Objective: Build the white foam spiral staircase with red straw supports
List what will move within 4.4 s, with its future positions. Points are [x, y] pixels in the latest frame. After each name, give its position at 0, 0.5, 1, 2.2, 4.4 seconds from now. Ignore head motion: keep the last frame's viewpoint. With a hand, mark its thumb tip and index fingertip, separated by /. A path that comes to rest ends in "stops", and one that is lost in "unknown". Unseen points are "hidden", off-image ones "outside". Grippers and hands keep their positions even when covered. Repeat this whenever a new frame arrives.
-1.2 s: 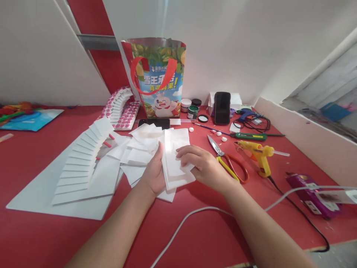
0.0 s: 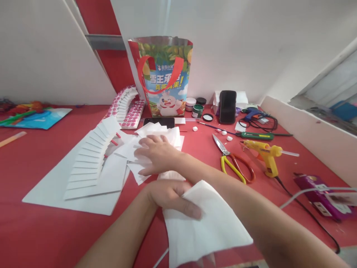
thick stack of white paper sheets: [204, 222] [194, 200] [170, 154] [175, 153] hidden
loose pile of white paper sheets: [152, 147] [193, 143] [200, 154] [204, 146] [204, 146]
left hand: [205, 216]/[207, 223] [196, 187]/[204, 204] [169, 143]/[176, 138] [162, 138]/[179, 137] unknown
right hand: [143, 173]/[138, 155] [195, 157]/[189, 149] [202, 143]/[198, 143] [185, 160]/[183, 148] [200, 139]/[201, 146]

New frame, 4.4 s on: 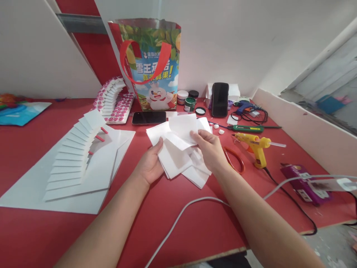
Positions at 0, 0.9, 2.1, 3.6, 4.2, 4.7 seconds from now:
thick stack of white paper sheets: hidden [173, 153] [171, 153] [177, 159] [166, 149] [167, 150]
white paper sheet: [183, 131] [172, 142] [171, 151] hidden hidden hidden
right hand: [190, 132]/[192, 139] [173, 146]/[169, 145] [211, 135]/[204, 125] [180, 144]/[190, 154] [211, 144]/[215, 142] [209, 144]/[215, 144]

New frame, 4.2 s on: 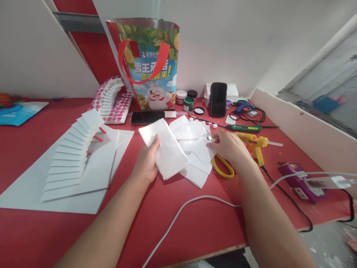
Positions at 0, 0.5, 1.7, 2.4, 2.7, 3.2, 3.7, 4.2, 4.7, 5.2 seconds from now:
thick stack of white paper sheets: [165, 149] [166, 149] [176, 158] [169, 152] [159, 145] [164, 150] [169, 162] [170, 161] [169, 160] [169, 157]
white paper sheet: [201, 147] [201, 141] [175, 152] [169, 151] hidden hidden hidden hidden hidden hidden
white paper sheet: hidden hidden hidden hidden hidden [193, 148] [208, 127] [172, 150] [170, 149] [169, 149]
left hand: [159, 134]/[166, 136] [161, 134]/[168, 137] [172, 140]/[180, 137] [169, 139]/[176, 137] [157, 134]/[163, 129] [163, 138]/[171, 137] [172, 147]/[175, 147] [165, 142]/[181, 144] [164, 138]/[180, 139] [167, 139]/[177, 142]
right hand: [210, 144]/[213, 141] [208, 143]/[214, 144] [179, 141]/[186, 145] [186, 137]/[192, 146] [199, 154]/[202, 147] [202, 154]/[203, 152] [218, 119]/[224, 121] [169, 164]/[167, 168] [167, 165]/[166, 171] [169, 171]/[162, 172]

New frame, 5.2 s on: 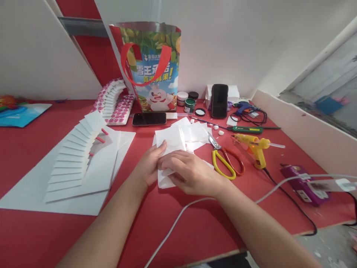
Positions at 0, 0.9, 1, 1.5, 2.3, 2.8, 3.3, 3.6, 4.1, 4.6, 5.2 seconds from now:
thick stack of white paper sheets: [170, 159] [176, 159] [175, 159] [175, 159] [163, 153] [124, 149] [154, 151] [161, 150] [153, 139] stops
loose pile of white paper sheets: [193, 137] [193, 137] [193, 137] [193, 137] [193, 137] [189, 141] [201, 156] stops
white paper sheet: [170, 150] [175, 157] [175, 157] [175, 156] [163, 153] hidden hidden hidden hidden hidden hidden
white paper sheet: hidden hidden hidden hidden hidden hidden [200, 138] [203, 133] [213, 135] [186, 135] [176, 152]
left hand: [168, 140]/[178, 143] [174, 143]/[179, 143] [174, 142]/[179, 144] [174, 144]/[180, 140] [160, 138]/[169, 135] [136, 132]/[144, 122] [161, 144]/[143, 124] [171, 152]/[170, 138] [167, 138]/[174, 132] [169, 142]/[166, 140] [162, 134]/[171, 133]
right hand: [171, 172]/[164, 174] [183, 145]/[184, 148] [180, 148]/[180, 151] [184, 146]/[183, 142] [175, 152]/[172, 131] [163, 158]/[162, 139] [199, 137]/[199, 140] [202, 129]/[201, 135] [217, 115]/[210, 127] [199, 131]/[200, 131] [177, 145]/[181, 149]

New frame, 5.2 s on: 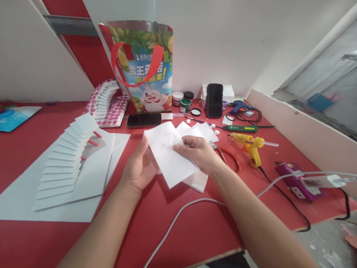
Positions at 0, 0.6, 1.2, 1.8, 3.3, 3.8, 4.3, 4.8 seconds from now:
white paper sheet: [170, 154] [159, 149] [159, 155] [164, 161] [165, 164] [166, 161] [166, 157] hidden
white paper sheet: hidden [194, 141] [192, 134] [182, 142] [181, 142] [173, 141] [198, 133] [173, 155]
left hand: [156, 135]/[165, 134] [151, 138]/[163, 131] [150, 139]/[163, 131] [156, 142]/[170, 137] [160, 141]/[173, 137] [174, 149]/[173, 137] [169, 147]/[170, 137] [158, 136]/[171, 132]
right hand: [171, 147]/[176, 151] [195, 160]/[194, 146] [195, 139]/[192, 140] [198, 137]/[192, 128] [184, 147]/[183, 131] [181, 144]/[174, 136] [197, 125]/[195, 128] [176, 141]/[186, 150]

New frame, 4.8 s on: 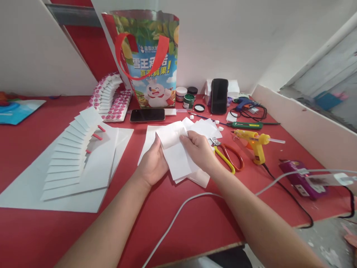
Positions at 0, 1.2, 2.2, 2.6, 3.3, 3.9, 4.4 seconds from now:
white paper sheet: [177, 150] [171, 149] [165, 153] [165, 154] hidden hidden hidden
white paper sheet: hidden hidden [198, 143] [200, 120] [166, 144] [165, 145] [162, 143]
left hand: [162, 131]/[175, 127] [164, 134]/[172, 133] [168, 135]/[167, 137] [168, 135]/[166, 136] [156, 133]/[158, 133] [153, 129]/[163, 130] [152, 131]/[157, 130]
right hand: [180, 136]/[190, 145] [184, 134]/[188, 144] [197, 152]/[196, 136] [213, 123]/[212, 103] [173, 146]/[182, 147] [169, 150]/[178, 149] [184, 136]/[195, 140]

